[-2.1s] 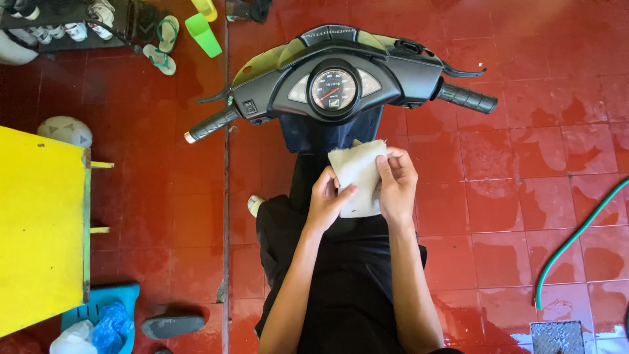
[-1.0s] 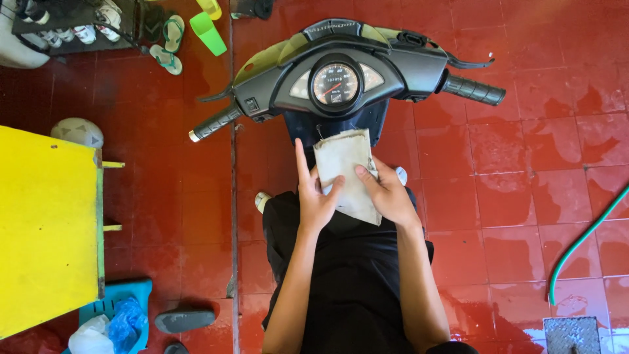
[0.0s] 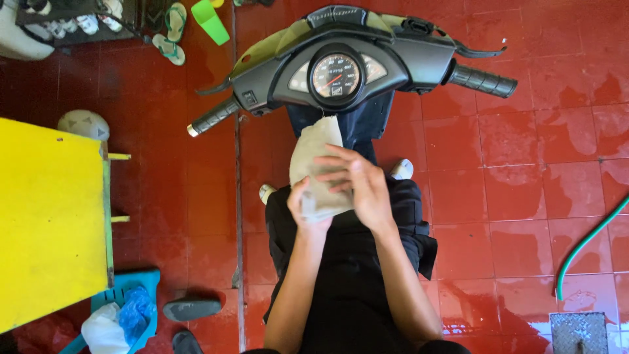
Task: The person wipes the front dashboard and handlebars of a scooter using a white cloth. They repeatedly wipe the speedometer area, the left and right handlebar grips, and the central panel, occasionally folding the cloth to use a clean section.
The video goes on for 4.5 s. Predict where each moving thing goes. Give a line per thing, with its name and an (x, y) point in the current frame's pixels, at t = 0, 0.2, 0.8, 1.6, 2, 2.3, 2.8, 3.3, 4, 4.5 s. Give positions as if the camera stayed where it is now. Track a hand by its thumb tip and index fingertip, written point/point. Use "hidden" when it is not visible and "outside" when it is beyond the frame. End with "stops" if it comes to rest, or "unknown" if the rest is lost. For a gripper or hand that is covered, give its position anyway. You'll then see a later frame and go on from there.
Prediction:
white cloth: (319, 167) (291, 149) (301, 89) (313, 174) (204, 88) (256, 88) (301, 120) (304, 139) (312, 144) (322, 78)
left hand: (303, 183)/(310, 163) (297, 158)/(292, 147) (301, 121)/(309, 70) (307, 182)/(306, 172) (238, 119)/(222, 94) (274, 114)/(259, 67) (319, 149)/(292, 110) (296, 140)/(295, 133) (316, 165)/(303, 135) (320, 99)/(331, 56)
right hand: (360, 158)/(327, 146) (396, 137)/(372, 131) (350, 93)/(367, 59) (350, 91)/(368, 57) (350, 91)/(368, 57) (350, 96)/(366, 60) (350, 99)/(364, 62) (351, 101)/(365, 62) (352, 102)/(362, 65) (354, 96)/(366, 61)

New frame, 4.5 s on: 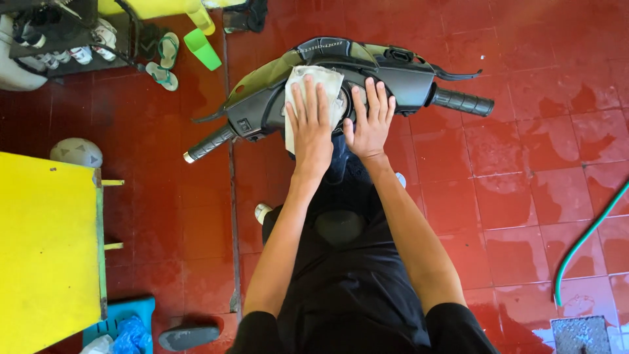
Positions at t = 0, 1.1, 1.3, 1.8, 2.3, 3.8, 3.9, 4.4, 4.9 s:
white cloth: (313, 103) (307, 187) (269, 134) (285, 122) (285, 128) (296, 138) (302, 144) (332, 174) (397, 154)
left hand: (312, 122)/(320, 83) (304, 208)/(300, 189) (283, 166)/(271, 135) (284, 141)/(290, 108) (288, 156)/(290, 114) (311, 174)/(296, 126) (317, 181)/(298, 133) (324, 198)/(321, 167) (327, 103)/(320, 83)
right hand: (344, 118)/(353, 85) (339, 123)/(348, 89) (338, 122)/(347, 88) (334, 126)/(343, 95) (334, 124)/(342, 91) (333, 123)/(341, 92) (332, 120)/(340, 90) (384, 167)/(340, 166) (412, 148)/(406, 141)

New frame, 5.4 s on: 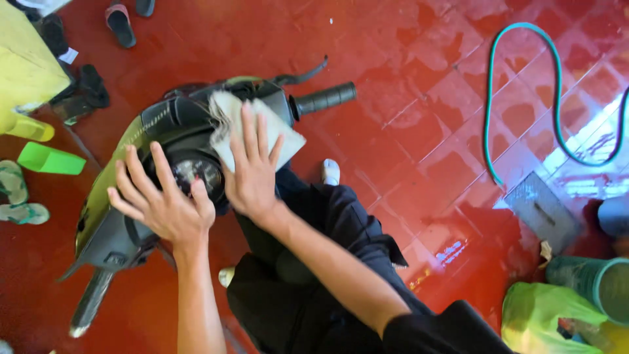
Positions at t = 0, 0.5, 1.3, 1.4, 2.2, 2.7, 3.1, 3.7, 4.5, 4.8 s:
white cloth: (254, 133) (234, 176) (230, 167) (226, 186) (177, 160) (243, 145) (239, 158) (303, 80) (238, 213) (299, 234)
left hand: (195, 177)/(156, 142) (208, 175)/(167, 140) (195, 184)/(161, 153) (191, 184)/(163, 154) (187, 181)/(165, 159) (182, 185)/(169, 151) (193, 179)/(164, 149) (195, 185)/(160, 157) (190, 188)/(159, 157) (238, 245)/(217, 231)
right hand: (223, 161)/(233, 130) (243, 190)/(233, 157) (236, 194)/(218, 166) (232, 207)/(221, 178) (171, 179)/(138, 168) (254, 155)/(217, 146) (265, 176)/(236, 150) (283, 89)/(290, 51) (254, 227)/(236, 208) (305, 232)/(298, 233)

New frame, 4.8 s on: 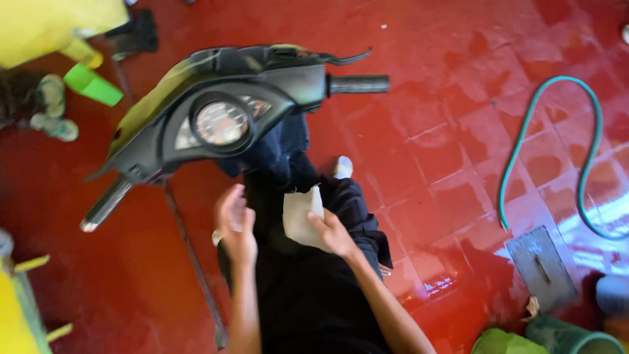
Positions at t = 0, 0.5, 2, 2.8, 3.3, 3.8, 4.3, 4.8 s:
white cloth: (306, 217) (279, 252) (278, 237) (242, 224) (172, 162) (211, 179) (203, 217) (204, 151)
left hand: (251, 205)/(237, 188) (283, 266)/(280, 244) (236, 266)/(270, 218) (201, 260)/(227, 208) (194, 192)/(159, 142) (241, 207)/(210, 167) (229, 212)/(157, 222) (245, 177)/(202, 144)
right hand: (312, 217)/(305, 218) (282, 245)/(269, 219) (285, 230)/(274, 220) (270, 231)/(262, 214) (290, 188)/(283, 182) (274, 192)/(269, 173) (315, 168)/(310, 153) (295, 179)/(289, 163)

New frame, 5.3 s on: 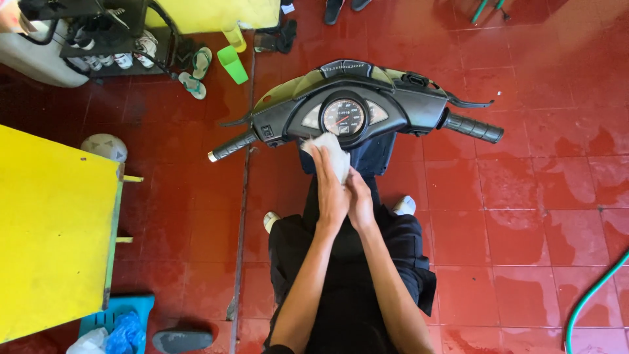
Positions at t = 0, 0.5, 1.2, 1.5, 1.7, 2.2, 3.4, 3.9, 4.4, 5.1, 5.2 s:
white cloth: (329, 157) (365, 189) (341, 110) (376, 113) (398, 124) (370, 154) (355, 138) (448, 113) (394, 112) (368, 106) (368, 106)
left hand: (343, 186)/(323, 150) (342, 202)/(348, 168) (307, 98)/(295, 92) (304, 94)/(293, 89) (306, 95)/(294, 89) (308, 94)/(294, 87) (319, 95)/(298, 86) stops
right hand: (356, 174)/(345, 164) (376, 184)/(370, 178) (339, 119)/(319, 106) (376, 122)/(355, 110) (400, 146)/(381, 116) (384, 160)/(378, 153) (345, 176)/(358, 141) (425, 134)/(448, 123) (383, 139)/(393, 114) (363, 121)/(352, 104) (364, 132)/(353, 104)

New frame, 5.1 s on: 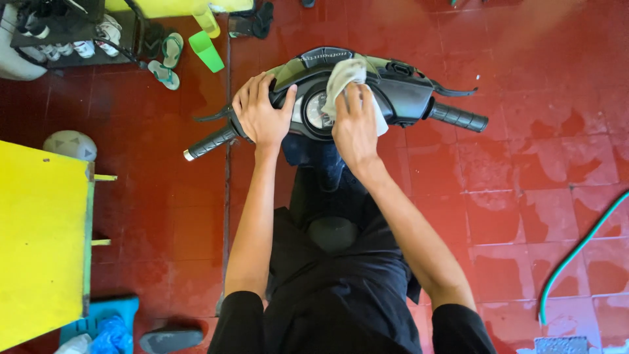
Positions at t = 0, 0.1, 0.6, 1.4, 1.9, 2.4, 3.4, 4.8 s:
white cloth: (353, 94) (354, 95) (381, 139) (350, 108) (327, 155) (343, 100) (388, 70) (338, 94)
right hand: (348, 110)/(336, 92) (350, 122)/(338, 93) (403, 135)/(386, 125) (331, 137)/(334, 114) (340, 159)/(334, 153) (340, 134)/(330, 92) (378, 111)/(384, 80) (344, 113)/(324, 91)

